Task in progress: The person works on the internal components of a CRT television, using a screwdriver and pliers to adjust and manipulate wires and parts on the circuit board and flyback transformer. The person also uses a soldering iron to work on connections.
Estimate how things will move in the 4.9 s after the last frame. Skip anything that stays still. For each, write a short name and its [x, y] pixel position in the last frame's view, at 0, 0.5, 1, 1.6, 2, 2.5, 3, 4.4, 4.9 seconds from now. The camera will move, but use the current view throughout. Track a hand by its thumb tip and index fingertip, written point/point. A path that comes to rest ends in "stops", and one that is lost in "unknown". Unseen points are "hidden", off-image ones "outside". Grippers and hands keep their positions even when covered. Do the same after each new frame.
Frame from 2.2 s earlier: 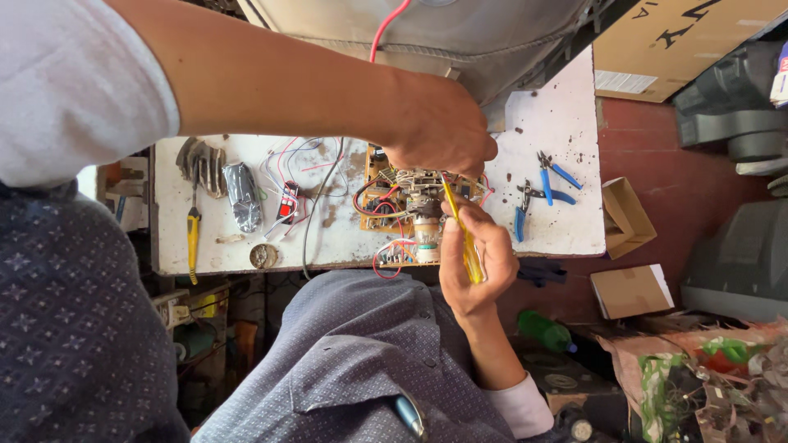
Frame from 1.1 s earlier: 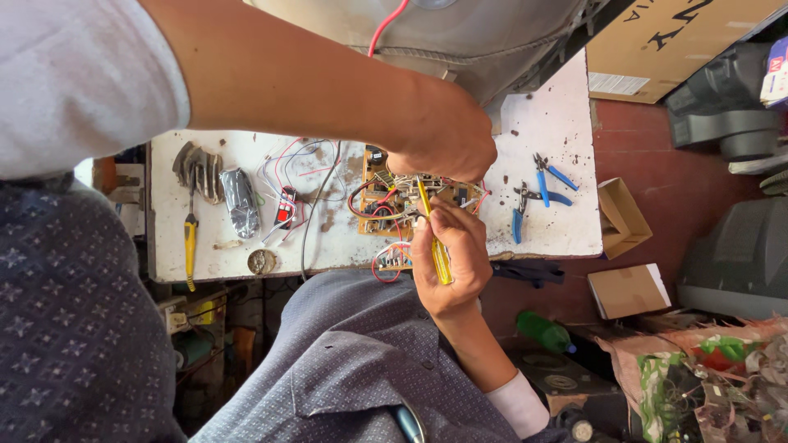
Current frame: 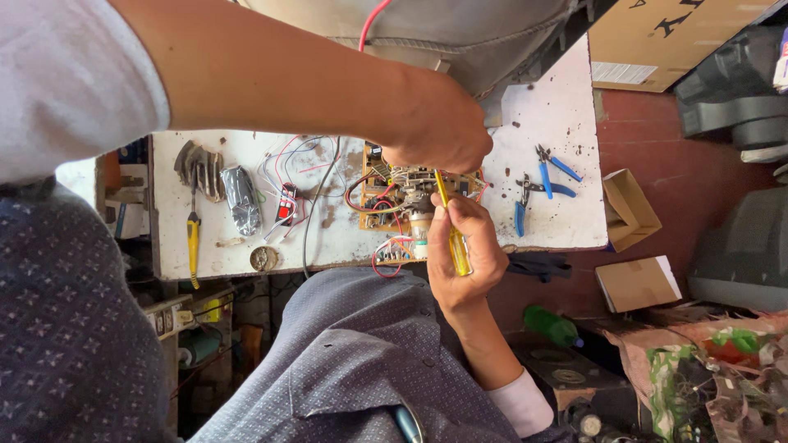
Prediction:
yellow screwdriver: [451, 224] [464, 227] [465, 213] [471, 209] [475, 225] [498, 191] [503, 162] [492, 146] [487, 148]
left hand: [426, 151]/[474, 158] [424, 149]/[479, 154] [418, 147]/[481, 151] [411, 144]/[481, 146] [416, 144]/[490, 145] [406, 145]/[489, 143] [408, 146]/[498, 142] [414, 177]/[403, 155] [410, 176]/[405, 156]
right hand: [442, 213]/[452, 207] [449, 219]/[455, 208] [448, 211]/[455, 201] [457, 204]/[459, 189] [466, 220]/[472, 210] [471, 172]/[464, 168] [452, 161]/[457, 163] [454, 138]/[453, 146] [453, 139]/[448, 146]

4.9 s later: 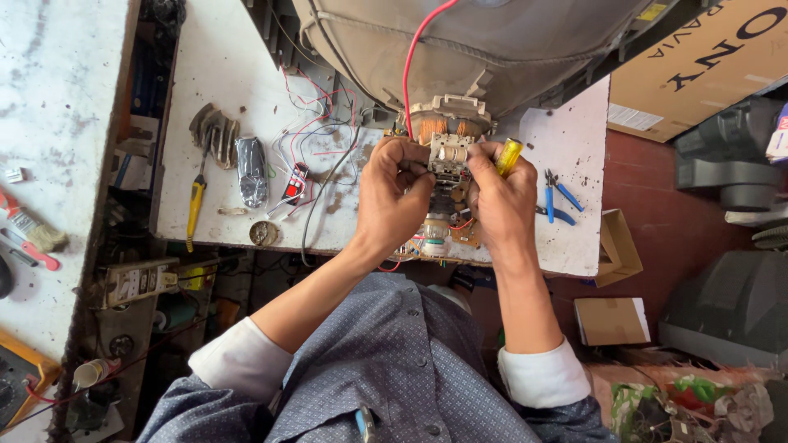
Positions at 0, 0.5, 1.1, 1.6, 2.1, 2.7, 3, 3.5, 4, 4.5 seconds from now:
yellow screwdriver: [505, 164] [507, 164] [511, 167] [509, 178] [515, 192] [521, 184] [533, 220] [554, 244] [530, 190] [542, 159]
left hand: [426, 177]/[425, 157] [428, 177]/[425, 159] [430, 180]/[429, 159] [439, 188]/[436, 163] [432, 195]/[437, 159] [440, 181]/[436, 154] [437, 163]/[436, 137] [433, 153]/[429, 109] [436, 155]/[438, 115] [428, 160]/[441, 135]
right hand: [474, 149]/[468, 155] [474, 146]/[473, 162] [478, 147]/[476, 162] [493, 156]/[490, 163] [503, 168]/[499, 170] [508, 166]/[496, 169] [568, 194]/[526, 213] [574, 245]/[546, 224] [519, 177]/[522, 169] [517, 141]/[515, 143]

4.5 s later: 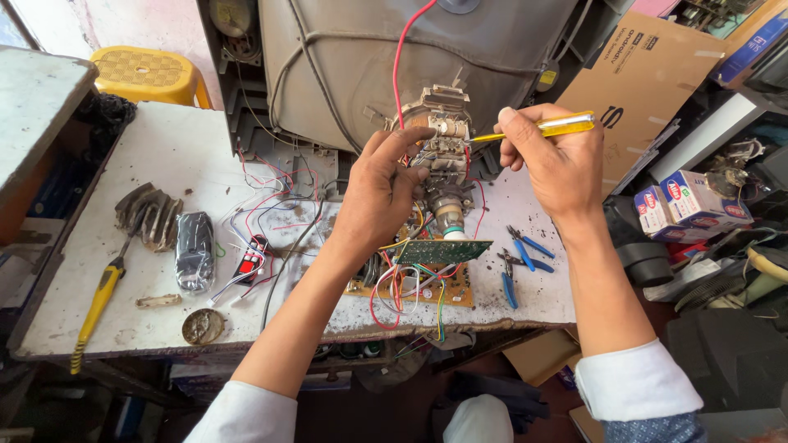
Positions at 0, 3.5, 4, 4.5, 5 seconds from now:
yellow screwdriver: [534, 129] [415, 236] [412, 231] [402, 234] [415, 271]
right hand: [509, 112]/[502, 130] [447, 221]/[444, 189] [446, 215]/[440, 182] [433, 231]/[425, 177] [433, 258]/[400, 207]

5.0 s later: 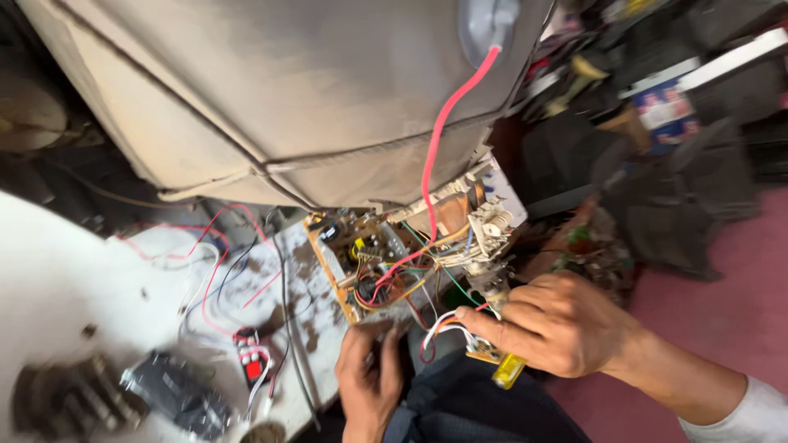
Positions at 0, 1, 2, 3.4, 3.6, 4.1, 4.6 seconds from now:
yellow screwdriver: [510, 368] [571, 308] [557, 288] [453, 168] [451, 179] stops
left hand: [390, 333]/[388, 327] [425, 258]/[429, 247] [436, 255]/[445, 244] [424, 252]/[427, 238] [419, 247]/[420, 237] [282, 429]/[247, 432] outside
right hand: [502, 332]/[463, 304] [568, 289]/[559, 263] [571, 278]/[556, 255] [453, 166]/[455, 139] [465, 172]/[469, 151] [491, 189]/[495, 177] [584, 221]/[597, 210]

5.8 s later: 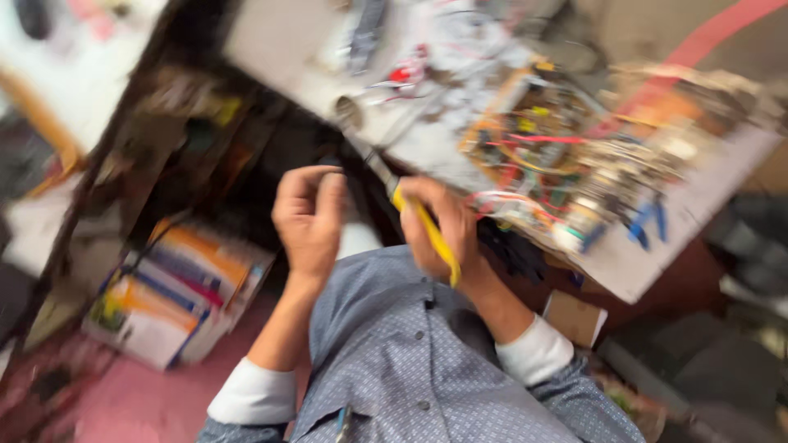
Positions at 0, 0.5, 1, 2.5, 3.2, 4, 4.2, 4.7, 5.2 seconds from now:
yellow soldering iron: [408, 206] [683, 338] [641, 299] [622, 292] [627, 289] [622, 292] [627, 294] [627, 295] [622, 287]
left hand: [338, 177]/[336, 173] [573, 137]/[582, 131] [575, 138]/[589, 130] [573, 145]/[588, 132] [577, 137]/[579, 132] [600, 145]/[600, 137] [599, 145]/[583, 145] [599, 134]/[617, 126] [603, 119]/[616, 115]
right hand: [413, 213]/[412, 191] [673, 347]/[673, 318] [622, 303]/[628, 280] [625, 316]/[614, 294] [633, 313]/[606, 302] [624, 315]/[622, 291] [631, 317]/[620, 292] [630, 313]/[629, 293] [625, 303]/[627, 281]

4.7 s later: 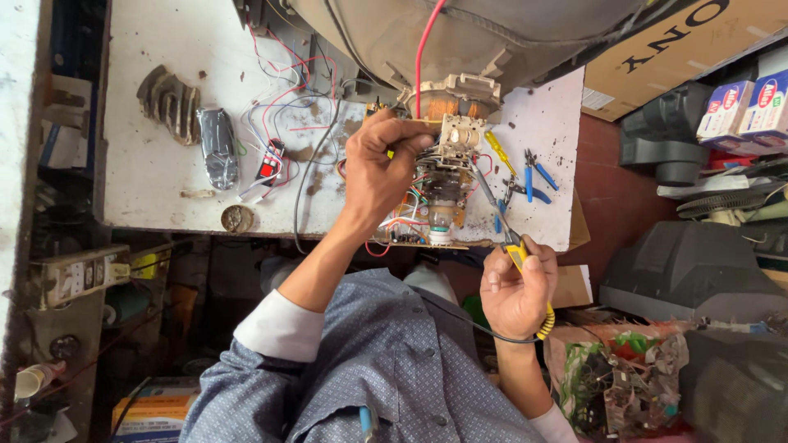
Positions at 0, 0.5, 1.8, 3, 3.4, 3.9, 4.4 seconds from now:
yellow soldering iron: [515, 249] [511, 239] [496, 224] [495, 228] [497, 226] [499, 221] [508, 206]
left hand: [423, 141]/[429, 130] [420, 129]/[425, 122] [410, 96]/[411, 94] [412, 99]/[412, 93] [412, 99]/[411, 94] [415, 100]/[416, 95] [414, 99]/[419, 96]
right hand: [535, 261]/[526, 244] [529, 254]/[522, 236] [502, 233]/[501, 222] [503, 236]/[504, 221] [509, 232]/[504, 218] [514, 231]/[507, 214] [533, 215]/[520, 203]

